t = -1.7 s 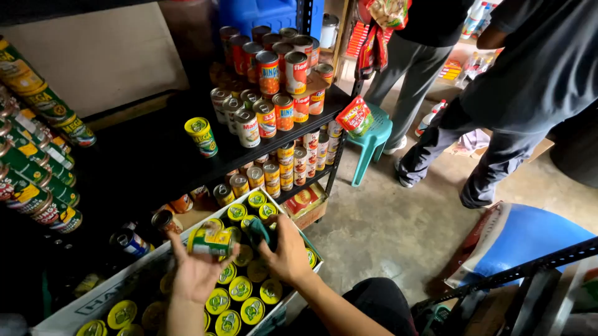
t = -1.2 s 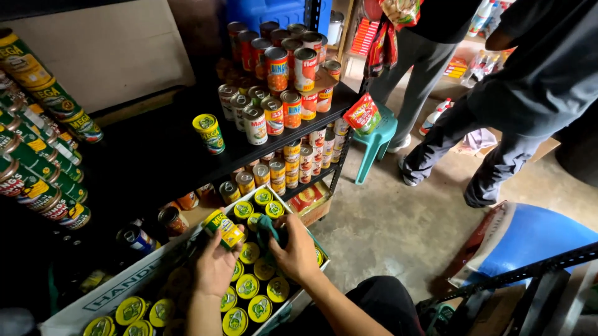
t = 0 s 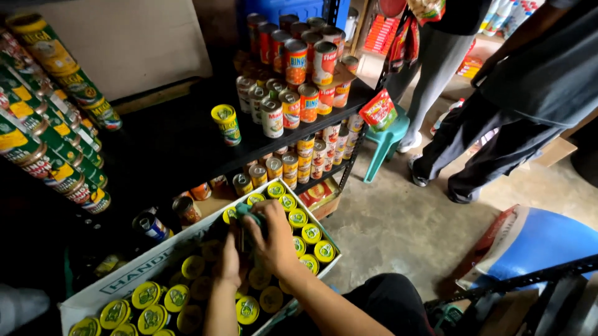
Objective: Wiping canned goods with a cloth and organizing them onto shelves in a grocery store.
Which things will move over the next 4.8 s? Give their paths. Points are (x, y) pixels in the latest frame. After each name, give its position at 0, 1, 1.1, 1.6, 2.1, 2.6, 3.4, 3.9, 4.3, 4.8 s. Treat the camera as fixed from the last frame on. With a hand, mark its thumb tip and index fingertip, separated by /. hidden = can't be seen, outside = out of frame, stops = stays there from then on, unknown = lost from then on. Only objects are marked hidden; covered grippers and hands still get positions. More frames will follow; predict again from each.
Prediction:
green and yellow Mega sardine can: (243, 220) (243, 221) (248, 221) (248, 223) (246, 221) (251, 213) (246, 221) (251, 224) (245, 223) (236, 233)
teal cleaning cloth: (249, 217) (242, 241) (241, 234) (244, 245) (243, 236) (250, 216) (243, 238) (252, 226) (251, 243) (265, 232)
left hand: (231, 227)/(250, 222) (228, 217)/(248, 219) (238, 214)/(254, 222) (236, 214)/(242, 212) (231, 232)/(245, 217) (235, 216)/(240, 218) (234, 215)/(245, 216) (233, 222)/(250, 217) (230, 220)/(250, 221) (211, 226)/(238, 219)
right hand: (247, 220)/(252, 212) (235, 253)/(238, 241) (243, 245)/(244, 231) (236, 256)/(242, 245) (236, 245)/(244, 234) (242, 222)/(251, 213) (238, 247)/(244, 234) (244, 229)/(251, 219) (246, 250)/(252, 242) (261, 231)/(267, 222)

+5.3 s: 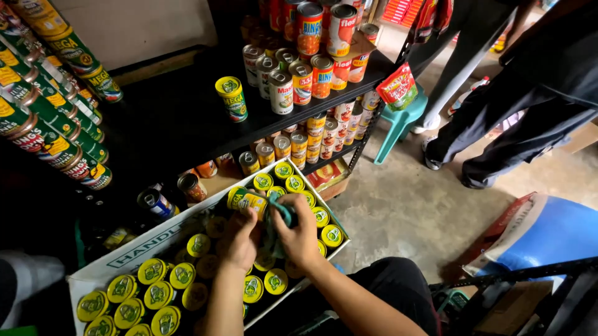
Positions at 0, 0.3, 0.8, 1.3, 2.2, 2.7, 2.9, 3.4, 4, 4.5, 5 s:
teal cleaning cloth: (279, 215) (273, 223) (271, 225) (277, 217) (275, 218) (272, 220) (274, 219) (273, 220) (274, 216) (273, 221) (268, 219)
left hand: (247, 215)/(252, 205) (254, 199)/(241, 192) (249, 201)/(243, 191) (255, 211)/(262, 196) (256, 210)/(258, 196) (258, 208)/(258, 197) (254, 209)/(259, 196) (260, 215)/(259, 196) (245, 218)/(255, 194) (260, 213)/(262, 197) (254, 208)/(260, 190)
right hand: (272, 211)/(277, 205) (262, 223)/(265, 213) (262, 225)/(261, 216) (268, 213)/(269, 205) (265, 218)/(266, 211) (263, 221)/(263, 214) (265, 218)/(264, 211) (261, 222)/(258, 216) (264, 218)/(263, 212) (260, 224)/(259, 214) (268, 216)/(271, 208)

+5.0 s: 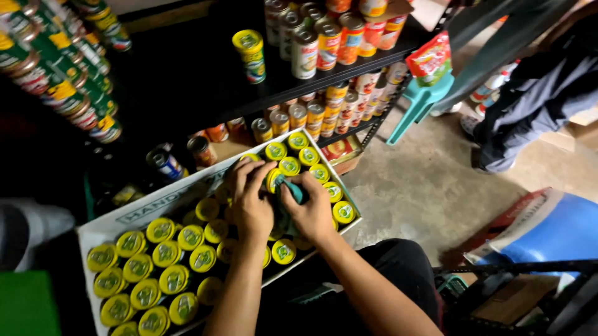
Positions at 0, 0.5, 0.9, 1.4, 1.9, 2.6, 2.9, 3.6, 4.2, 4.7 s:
green and yellow Mega sardine can: (270, 181) (261, 170) (258, 177) (270, 168) (266, 44) (243, 15) stops
teal cleaning cloth: (291, 193) (281, 194) (271, 210) (311, 223) (311, 223) (311, 223) (311, 223) (269, 211) (299, 201) (308, 197)
left hand: (269, 180)/(277, 163) (263, 172)/(250, 161) (244, 177)/(236, 156) (251, 161)/(259, 147) (246, 84)/(213, 46) (244, 82)/(232, 67) (244, 84)/(223, 67) (205, 182)/(205, 188) (210, 184)/(195, 180) (232, 163)/(233, 175)
right hand: (282, 190)/(286, 182) (291, 180)/(301, 163) (288, 183)/(292, 166) (263, 203)/(270, 170) (261, 82)/(268, 61) (246, 52)/(249, 23) (246, 103)/(271, 40) (276, 212)/(276, 187) (285, 210)/(286, 187) (287, 206)/(285, 183)

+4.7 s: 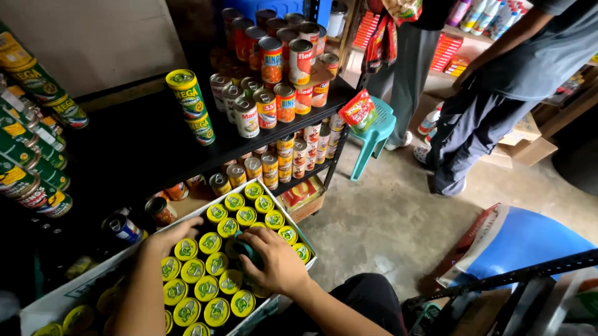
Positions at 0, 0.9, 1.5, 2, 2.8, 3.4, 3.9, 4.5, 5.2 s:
green and yellow Mega sardine can: hidden (194, 212) (234, 224) (239, 239) (236, 234) (241, 242) (241, 241) (238, 236) (234, 242)
teal cleaning cloth: (247, 250) (243, 256) (260, 229) (233, 243) (235, 245) (258, 230) (248, 235) (239, 243) (236, 242)
left hand: (197, 220)/(200, 232) (166, 222)/(185, 198) (228, 228)/(233, 219) (231, 224)/(247, 216) (221, 220)/(243, 219) (228, 223)/(245, 218) (228, 221)/(248, 221) (222, 224)/(244, 222) (225, 223)/(241, 224)
right hand: (244, 258)/(240, 236) (249, 257)/(241, 233) (271, 217)/(274, 205) (253, 233)/(256, 221) (240, 255)/(242, 239) (260, 229)/(264, 215) (251, 239)/(256, 225) (243, 251)/(246, 238) (244, 242)/(248, 230)

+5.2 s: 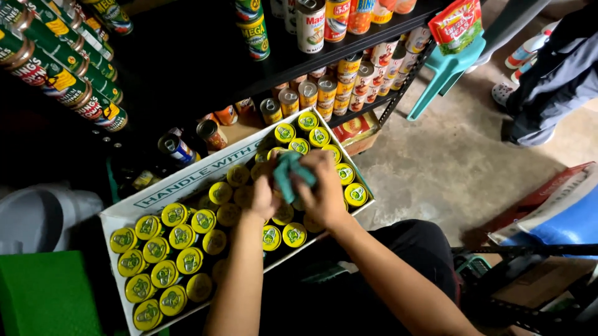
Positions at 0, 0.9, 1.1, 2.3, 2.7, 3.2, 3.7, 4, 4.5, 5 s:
green and yellow Mega sardine can: (279, 174) (273, 152) (276, 155) (287, 159) (283, 159) (283, 159) (270, 147) (271, 146) (286, 144) (296, 133)
teal cleaning cloth: (292, 175) (294, 177) (295, 179) (313, 175) (313, 171) (313, 171) (297, 181) (296, 180) (304, 187) (304, 187)
left hand: (271, 153)/(288, 156) (272, 156)/(281, 142) (270, 157)/(275, 144) (291, 168)/(300, 142) (290, 160)/(302, 142) (292, 161)/(303, 144) (290, 153)/(258, 144) (271, 151)/(261, 162) (302, 153)/(273, 133) (286, 151)/(286, 137)
right hand: (293, 176)/(298, 164) (295, 174)/(298, 163) (295, 172)/(297, 163) (305, 167)/(307, 159) (307, 163)/(308, 153) (305, 164)/(307, 153) (303, 157)/(304, 165) (289, 168)/(295, 149) (287, 171)/(295, 133) (294, 155)/(305, 128)

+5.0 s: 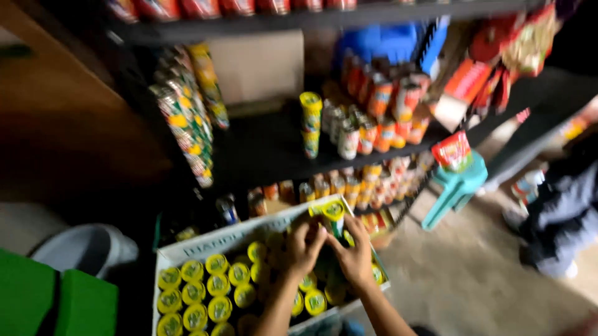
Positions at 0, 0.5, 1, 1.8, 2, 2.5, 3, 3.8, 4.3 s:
green and yellow Mega sardine can: (333, 218) (319, 132) (309, 101) (314, 95) stops
left hand: (323, 231)/(323, 221) (318, 154)/(300, 141) (306, 114)/(297, 106) (294, 172)/(294, 148) (281, 215)/(288, 207) (281, 245)/(268, 243) (281, 236)/(268, 238) (289, 242)/(283, 250) (286, 241)/(278, 242)
right hand: (328, 236)/(339, 217) (316, 157)/(326, 128) (306, 116)/(316, 92) (313, 154)/(328, 130) (320, 238)/(316, 220) (327, 275)/(326, 262) (331, 272)/(330, 263) (334, 274)/(332, 265) (336, 277)/(334, 269)

